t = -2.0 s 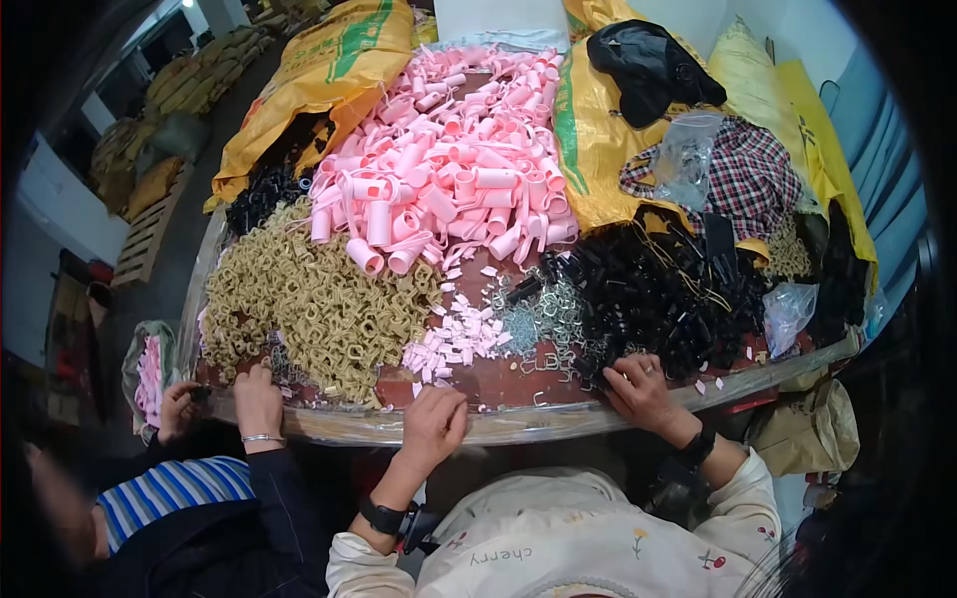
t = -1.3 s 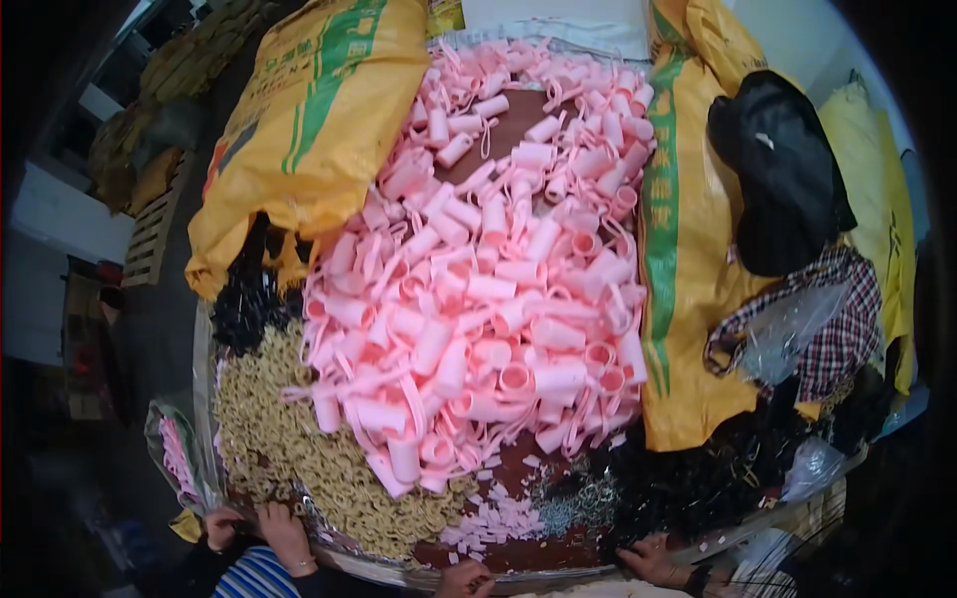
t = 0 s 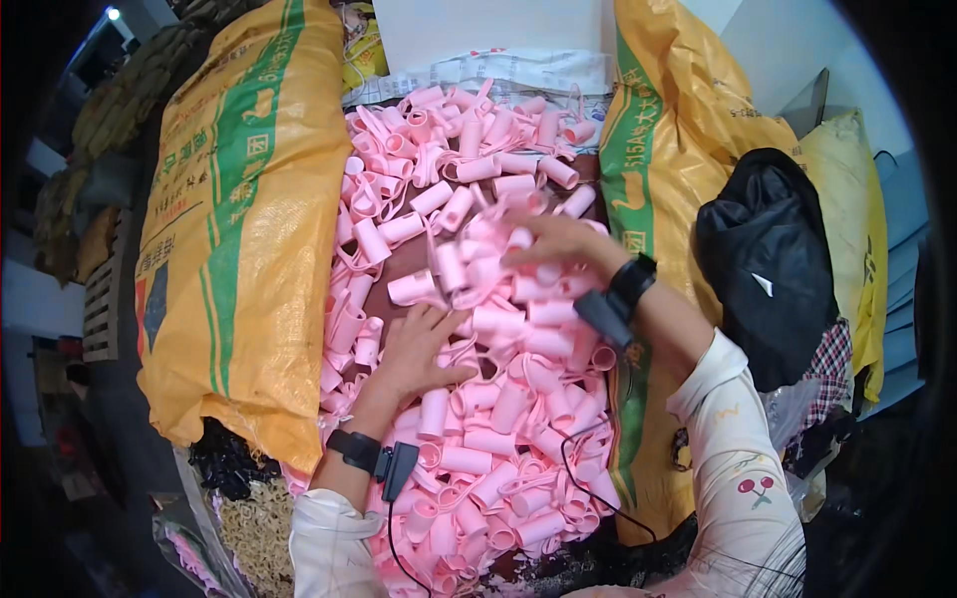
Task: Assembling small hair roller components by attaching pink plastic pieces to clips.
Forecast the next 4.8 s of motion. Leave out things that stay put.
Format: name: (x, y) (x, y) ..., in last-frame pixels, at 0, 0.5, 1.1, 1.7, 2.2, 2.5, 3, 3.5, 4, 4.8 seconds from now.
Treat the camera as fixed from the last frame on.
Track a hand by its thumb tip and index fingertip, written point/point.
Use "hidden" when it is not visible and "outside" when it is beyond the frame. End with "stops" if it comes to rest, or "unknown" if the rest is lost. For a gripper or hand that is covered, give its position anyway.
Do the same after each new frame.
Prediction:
heap of pink plastic roller tubes: (481, 351) (474, 368) (460, 363) (423, 371) (411, 388) (417, 400) (416, 411) (437, 392) (452, 403) (445, 396)
yellow woven sack of black clips: (244, 239) (244, 239) (248, 268) (238, 205) (233, 194) (233, 236) (243, 216) stops
left hand: (470, 376)/(463, 317) (419, 416)/(403, 357) (366, 366)/(360, 345) (256, 273)/(244, 248) (223, 247)/(213, 230) (257, 302)/(244, 285) (315, 347)/(262, 304) (324, 371)/(273, 315) (315, 355)/(272, 307) (312, 364)/(307, 367)
right hand: (508, 262)/(502, 222) (533, 159)/(550, 153) (432, 214)/(444, 174) (382, 253)/(389, 221) (296, 265)/(287, 228) (307, 276)/(283, 245) (446, 343)/(417, 317) (414, 168)/(406, 147) (419, 286)/(404, 259) (458, 186)/(455, 143)

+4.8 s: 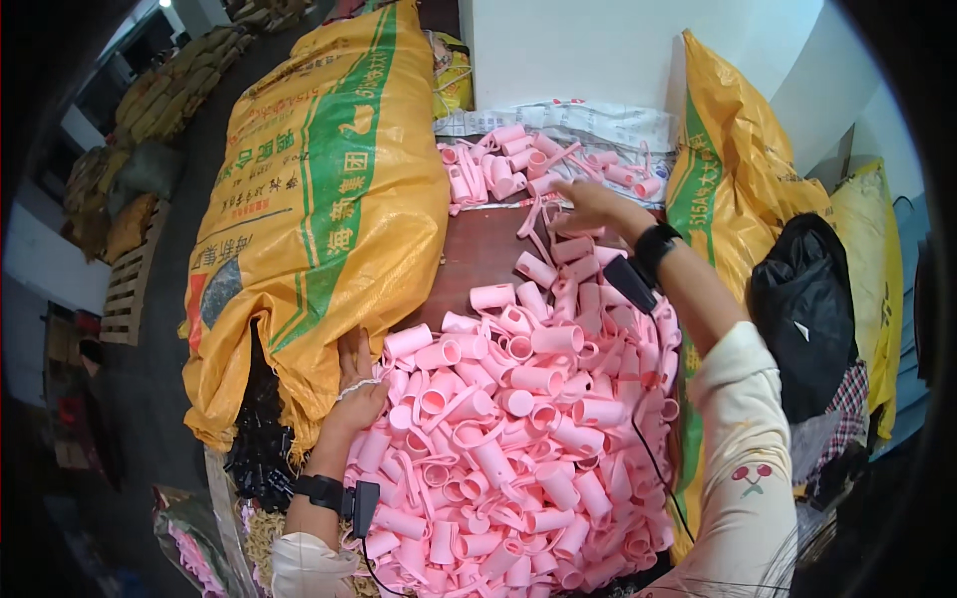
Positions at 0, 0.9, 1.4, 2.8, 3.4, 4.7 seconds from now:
heap of pink plastic roller tubes: (516, 426) (509, 418) (498, 421) (507, 415) (529, 395) (529, 398)
left hand: (387, 384)/(377, 387) (388, 387)/(356, 335) (388, 399)/(385, 400) (376, 407)/(373, 402) (387, 393)/(383, 390) (383, 401)/(368, 382)
right hand: (554, 230)/(549, 188) (541, 311)/(518, 292) (460, 202)/(454, 179) (556, 196)/(565, 160) (584, 220)/(582, 203) (605, 220)/(590, 205)

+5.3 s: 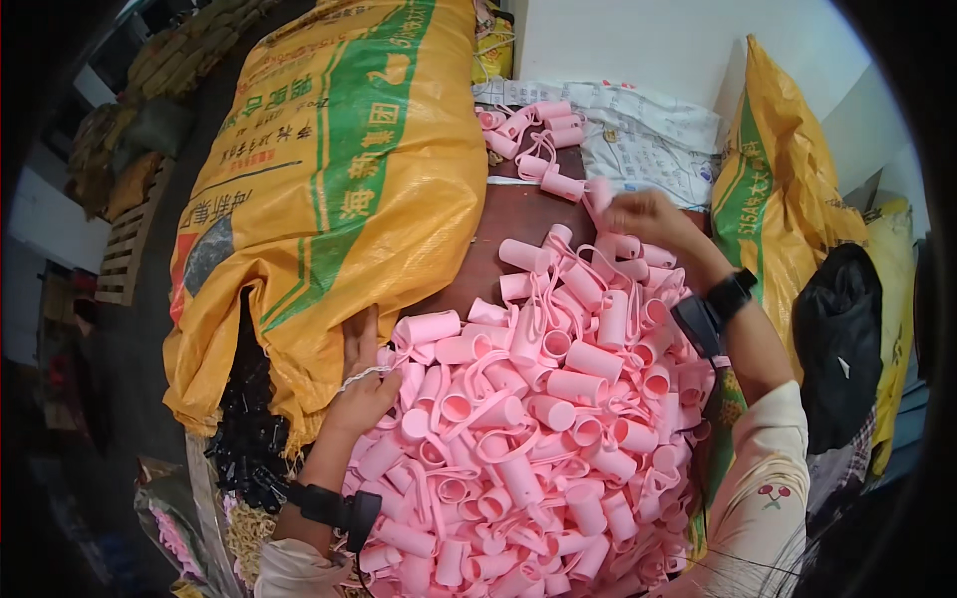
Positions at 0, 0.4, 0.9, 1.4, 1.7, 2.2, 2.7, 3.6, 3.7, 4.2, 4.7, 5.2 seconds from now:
heap of pink plastic roller tubes: (526, 419) (522, 431) (518, 426) (522, 415) (518, 423) (497, 432) (491, 438) (499, 418) (497, 420) (506, 415) (499, 414) (492, 419)
left hand: (397, 373)/(368, 311) (408, 381)/(378, 319) (410, 398)/(375, 323) (401, 357)/(341, 303) (327, 251)/(304, 216) (285, 218)/(282, 212) (288, 218)/(292, 213) (298, 221)/(296, 215) (295, 222)/(293, 216) (298, 222)/(296, 219) stops
right hand: (609, 225)/(609, 224) (545, 183)/(551, 153) (525, 172)/(532, 145) (599, 321)/(592, 299) (588, 303)/(581, 286) (497, 186)/(510, 166) (476, 182)/(483, 143) (519, 158)/(530, 144) (521, 159)/(528, 140) (553, 163)/(554, 148) (539, 148)/(527, 127) (539, 154)/(518, 130)

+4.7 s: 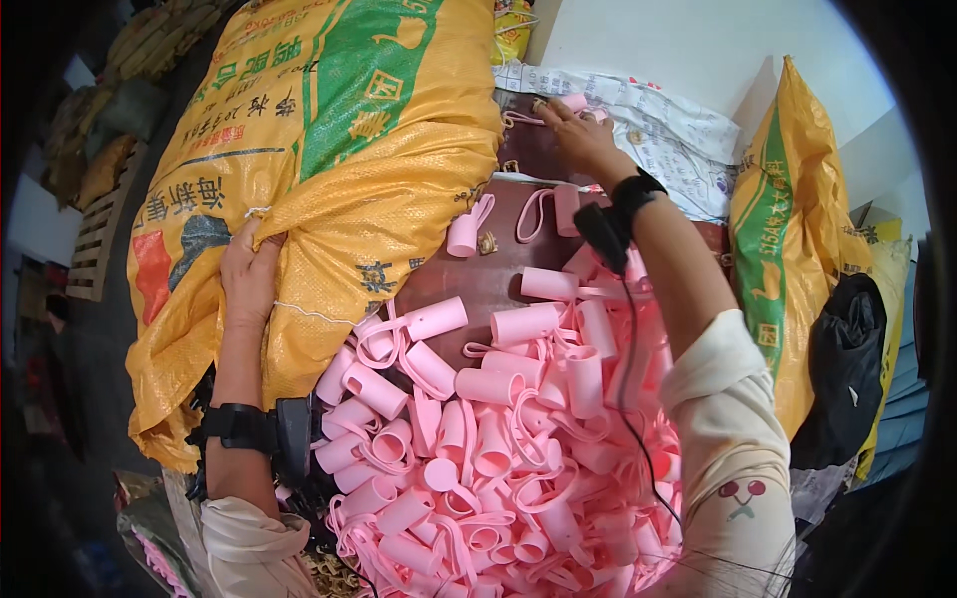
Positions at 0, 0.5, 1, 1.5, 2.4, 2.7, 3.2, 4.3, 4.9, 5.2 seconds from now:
heap of pink plastic roller tubes: (508, 434) (498, 438) (503, 435) (503, 439) (485, 440) (485, 440) (485, 440) (505, 443) (521, 455) (516, 456)
yellow woven sack of black clips: (317, 185) (313, 190) (316, 193) (317, 192) (315, 190) (298, 199) (310, 192) (306, 192) (290, 129) (286, 140)
left hand: (276, 227)/(271, 220) (275, 229)/(270, 221) (275, 230)/(270, 221) (277, 227)/(274, 219) (282, 225)/(286, 214) (267, 230)/(273, 219) (277, 219)/(286, 209) (276, 214)/(279, 207) (194, 150)/(195, 135) (191, 170)/(190, 151)
right hand: (560, 142)/(546, 118) (557, 149)/(534, 119) (574, 170)/(569, 143) (573, 164)/(574, 134) (503, 146)/(497, 122) (482, 160)/(478, 132) (499, 149)/(500, 127) (460, 280)/(441, 223) (464, 315)/(429, 259) (465, 342)/(437, 310)

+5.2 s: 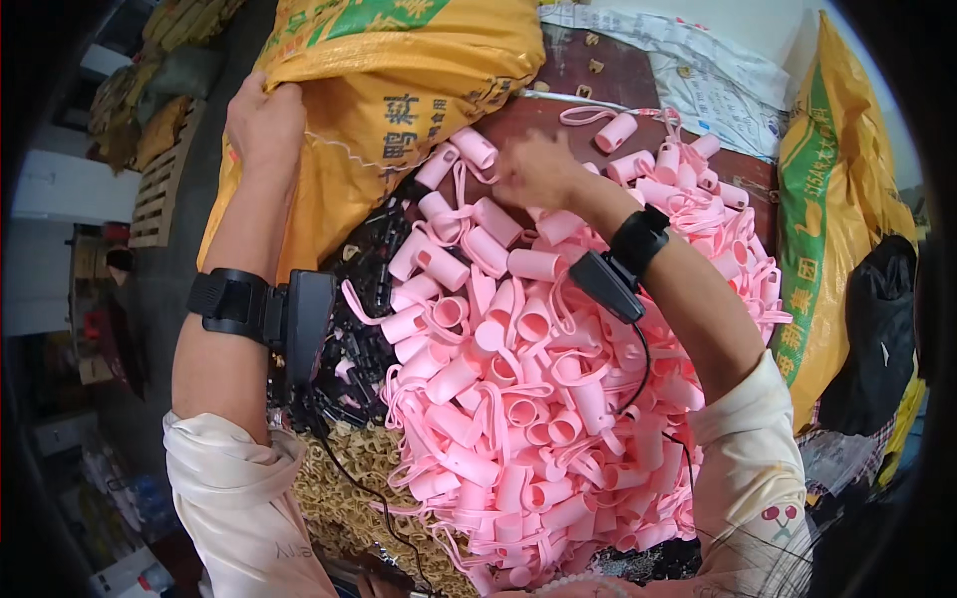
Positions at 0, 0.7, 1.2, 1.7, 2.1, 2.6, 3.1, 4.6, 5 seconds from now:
heap of pink plastic roller tubes: (568, 351) (576, 373) (592, 366) (614, 332) (593, 388) (580, 402) (564, 405) (583, 403) (571, 431)
yellow woven sack of black clips: (366, 72) (376, 148) stops
left hand: (289, 93)/(285, 81) (443, 330)/(432, 289) (484, 388)/(496, 348) (626, 210)/(604, 142) (606, 336)/(617, 249) (526, 536)/(578, 442) (469, 317)/(451, 269) (673, 348)/(664, 269) (649, 486)/(682, 393)
right hand: (528, 236)/(506, 211) (492, 298)/(459, 267) (706, 418)/(649, 370) (657, 168)/(650, 132) (671, 325)/(636, 248) (712, 525)/(681, 479) (589, 159)/(594, 115) (728, 298)/(712, 255) (719, 459)/(710, 380)

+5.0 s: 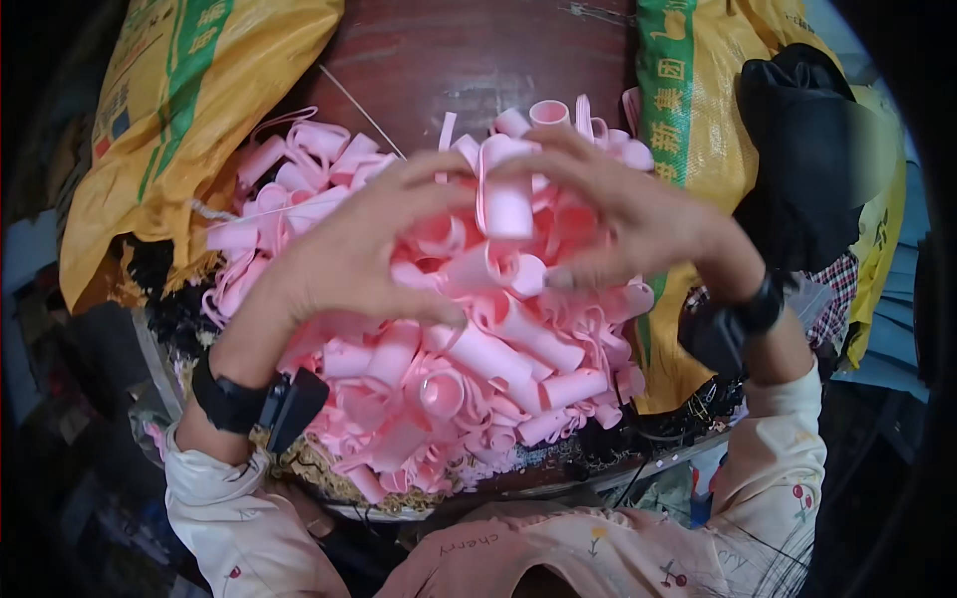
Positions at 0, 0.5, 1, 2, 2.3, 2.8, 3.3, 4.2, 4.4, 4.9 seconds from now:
left hand: (456, 317)/(474, 197) (421, 476)/(409, 397) (450, 539)/(446, 532) (464, 518)/(475, 505) (457, 516)/(473, 503) (454, 519)/(467, 506) (468, 514)/(475, 501) (485, 504)/(496, 499) (497, 464)/(504, 451) (269, 503)/(274, 495)
right hand: (556, 276)/(505, 172) (561, 484)/(528, 438) (643, 488)/(626, 457) (620, 485)/(625, 466) (623, 481)/(626, 465) (623, 479)/(626, 464) (627, 468)/(630, 457) (620, 460)/(626, 450) (622, 453)/(629, 442) (614, 473)/(621, 459)

